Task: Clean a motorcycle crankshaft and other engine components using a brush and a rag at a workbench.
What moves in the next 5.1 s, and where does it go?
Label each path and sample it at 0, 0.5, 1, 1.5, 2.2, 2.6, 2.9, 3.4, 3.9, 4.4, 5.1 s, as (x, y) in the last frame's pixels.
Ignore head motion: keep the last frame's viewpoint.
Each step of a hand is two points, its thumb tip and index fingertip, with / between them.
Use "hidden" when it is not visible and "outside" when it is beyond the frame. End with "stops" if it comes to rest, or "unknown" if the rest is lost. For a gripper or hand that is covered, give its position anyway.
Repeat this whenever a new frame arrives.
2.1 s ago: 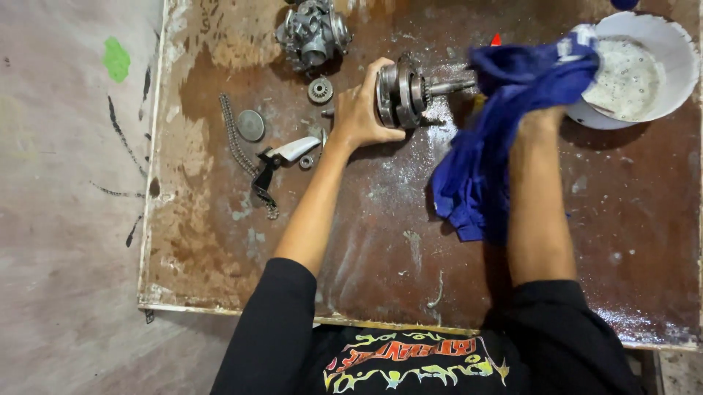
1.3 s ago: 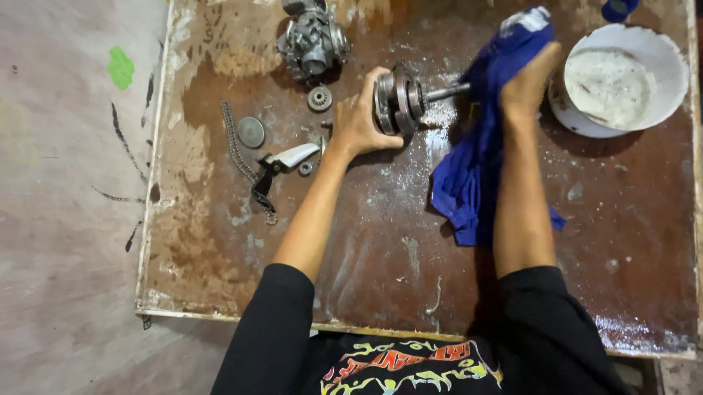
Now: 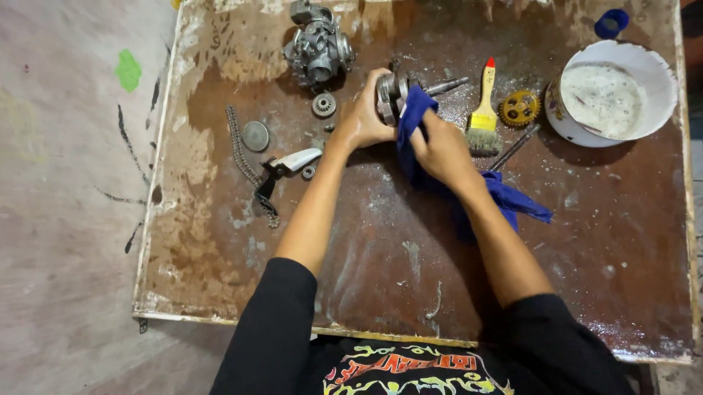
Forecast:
blue rag: (445, 165) (450, 158) (469, 181) (455, 179) (476, 182) (469, 186) (463, 185) (469, 187) (474, 182) (474, 180) (460, 182)
left hand: (409, 135)/(392, 75) (408, 127)/(389, 74) (406, 129)/(388, 73) (406, 133)/(386, 73) (403, 134)/(386, 70) (402, 125)/(385, 71) (393, 112)/(379, 74) (403, 137)/(379, 73) (395, 127)/(374, 75) (391, 129)/(367, 75) (407, 104)/(369, 81)
right hand: (412, 126)/(417, 115) (404, 120)/(413, 92) (410, 138)/(410, 129) (406, 143)/(404, 130) (398, 159)/(400, 147) (391, 118)/(396, 84) (384, 149)/(401, 108) (400, 158)/(407, 133) (414, 147)/(412, 113) (412, 134)/(408, 104) (412, 217)/(417, 201)

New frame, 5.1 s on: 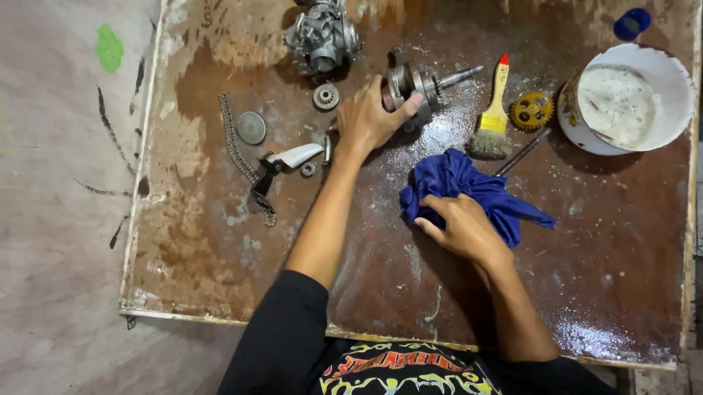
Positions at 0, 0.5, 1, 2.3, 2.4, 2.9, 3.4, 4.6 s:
metal crankshaft: (409, 92) (423, 94) (418, 96) (416, 80) (413, 82) (419, 81) (414, 73) (419, 79)
blue rag: (470, 189) (471, 189) (471, 195) (446, 139) (445, 137) (451, 136) (449, 131) (447, 141)
left hand: (419, 104)/(378, 74) (438, 89)/(390, 63) (445, 114)/(411, 61) (417, 93)/(408, 50) (419, 89)/(407, 49) (438, 98)/(417, 51) (436, 84)/(419, 57) (435, 89)/(423, 61)
right hand: (418, 222)/(424, 205) (420, 225)/(426, 207) (425, 228)/(426, 209) (433, 46)/(434, 40) (432, 52)/(433, 39) (452, 56)/(448, 53) (434, 77)/(441, 52) (440, 68)/(448, 66)

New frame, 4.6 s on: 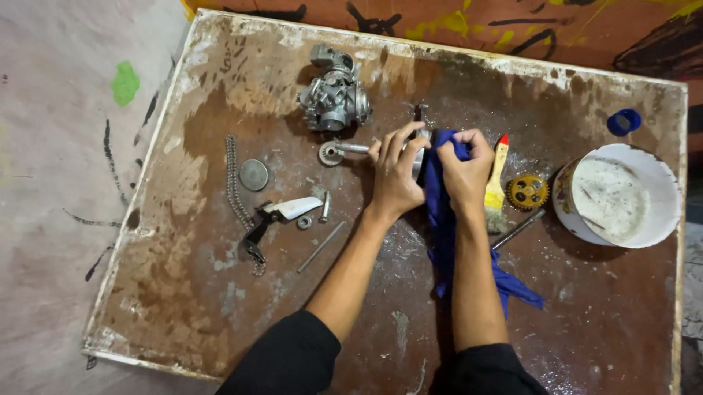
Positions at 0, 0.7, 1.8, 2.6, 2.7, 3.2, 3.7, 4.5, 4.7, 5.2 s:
metal crankshaft: (421, 156) (422, 161) (421, 155) (417, 151) (418, 149) (408, 150) (412, 149) (411, 162) (419, 163) (409, 162)
blue rag: (443, 214) (463, 215) (447, 249) (446, 241) (447, 245) (444, 229) (449, 230) (447, 239) (460, 229) (443, 233)
left hand: (435, 167)/(426, 140) (446, 174)/(424, 146) (419, 150)/(407, 120) (418, 155)/(410, 122) (420, 154)/(412, 122) (426, 153)/(411, 137) (430, 165)/(410, 137) (440, 178)/(414, 143) (449, 187)/(413, 142) (432, 166)/(410, 132)
right hand: (441, 145)/(449, 143) (513, 140)/(506, 141) (435, 167)/(438, 148) (435, 143)/(436, 128) (435, 158)/(437, 138) (420, 145)/(415, 120) (423, 159)/(410, 139) (426, 175)/(409, 157) (433, 130)/(432, 129) (433, 176)/(420, 154)

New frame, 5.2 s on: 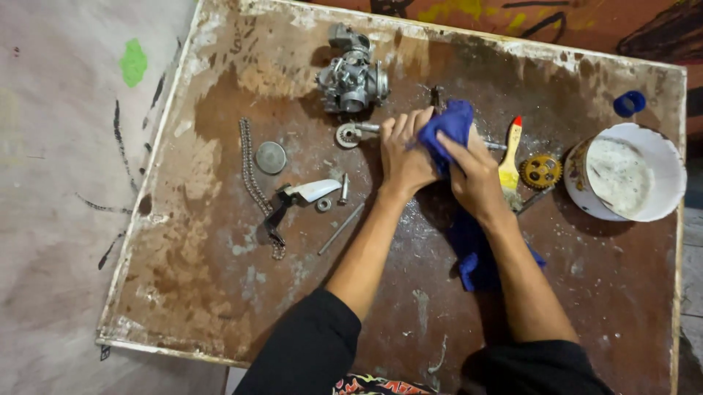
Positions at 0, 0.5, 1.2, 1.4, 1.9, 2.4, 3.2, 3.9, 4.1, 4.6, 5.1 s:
metal crankshaft: (428, 138) (433, 133) (435, 136) (440, 138) (442, 135) (445, 135) (436, 135) (440, 134) (438, 134) (429, 132) (426, 138)
blue rag: (464, 208) (467, 206) (470, 212) (471, 204) (479, 202) (487, 207) (467, 219) (475, 204) (466, 200) (469, 221) (490, 210)
left hand: (451, 143)/(430, 108) (448, 153)/(427, 109) (454, 155)/(433, 111) (459, 163)/(434, 111) (467, 154)/(429, 108) (464, 163)/(428, 109) (440, 141)/(426, 109) (450, 154)/(423, 110) (441, 151)/(423, 110) (425, 126)/(417, 112) (429, 135)/(420, 114)
right hand: (453, 152)/(442, 129) (460, 148)/(449, 119) (465, 126)/(466, 109) (464, 102)/(458, 118) (512, 164)/(504, 162) (503, 154)/(514, 143) (453, 129)/(453, 109) (449, 82)/(464, 95) (441, 93)/(454, 106) (436, 140)/(439, 107) (434, 132)/(441, 116)

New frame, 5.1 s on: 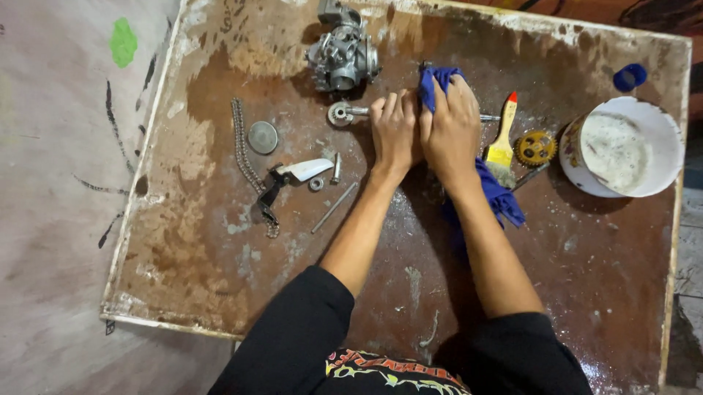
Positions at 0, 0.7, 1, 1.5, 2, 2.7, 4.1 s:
metal crankshaft: (421, 115) (425, 120) (428, 116) (423, 116) (434, 115) (430, 109) (431, 141)
blue rag: (483, 187) (457, 184) (459, 175) (474, 163) (491, 176) (457, 179) (485, 211)
left hand: (424, 112)/(414, 91) (444, 135)/(411, 94) (455, 143)/(413, 95) (431, 111)/(415, 94) (459, 137)/(419, 96) (435, 112)/(417, 94) (421, 129)/(407, 127)
right hand: (428, 108)/(435, 92) (423, 78)/(431, 86) (424, 75)/(433, 93) (442, 137)/(445, 103) (534, 143)/(551, 132) (460, 96)/(453, 103) (457, 189)/(453, 185)

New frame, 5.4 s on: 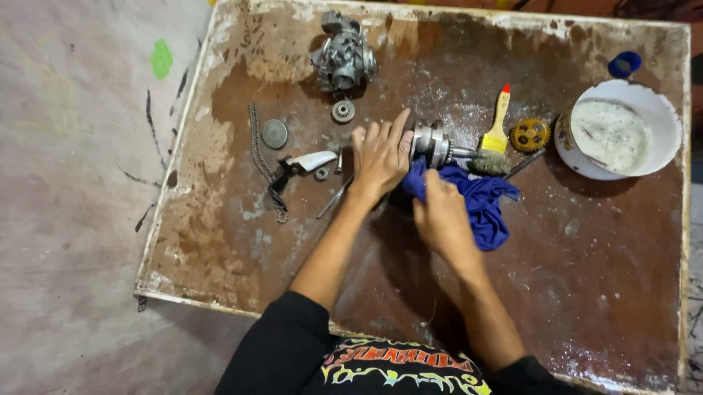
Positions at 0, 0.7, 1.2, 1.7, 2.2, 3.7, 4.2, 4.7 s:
metal crankshaft: (426, 144) (412, 141) (413, 138) (424, 147) (434, 129) (443, 90) (446, 88) (436, 93)
blue rag: (475, 200) (474, 159) (472, 169) (473, 163) (558, 230) (476, 171) (492, 161) (520, 126)
left hand: (407, 136)/(404, 110) (414, 142)/(410, 114) (410, 139)/(408, 115) (416, 134)/(413, 118) (458, 131)/(438, 101) (446, 61)/(461, 62) (447, 51)/(458, 55) (437, 54)/(442, 64)
right hand: (423, 196)/(425, 187) (427, 153)/(435, 151) (419, 144)/(426, 125) (511, 147)/(506, 152) (629, 242)/(609, 221) (462, 83)/(460, 82) (458, 113)/(452, 124) (590, 113)/(574, 91)

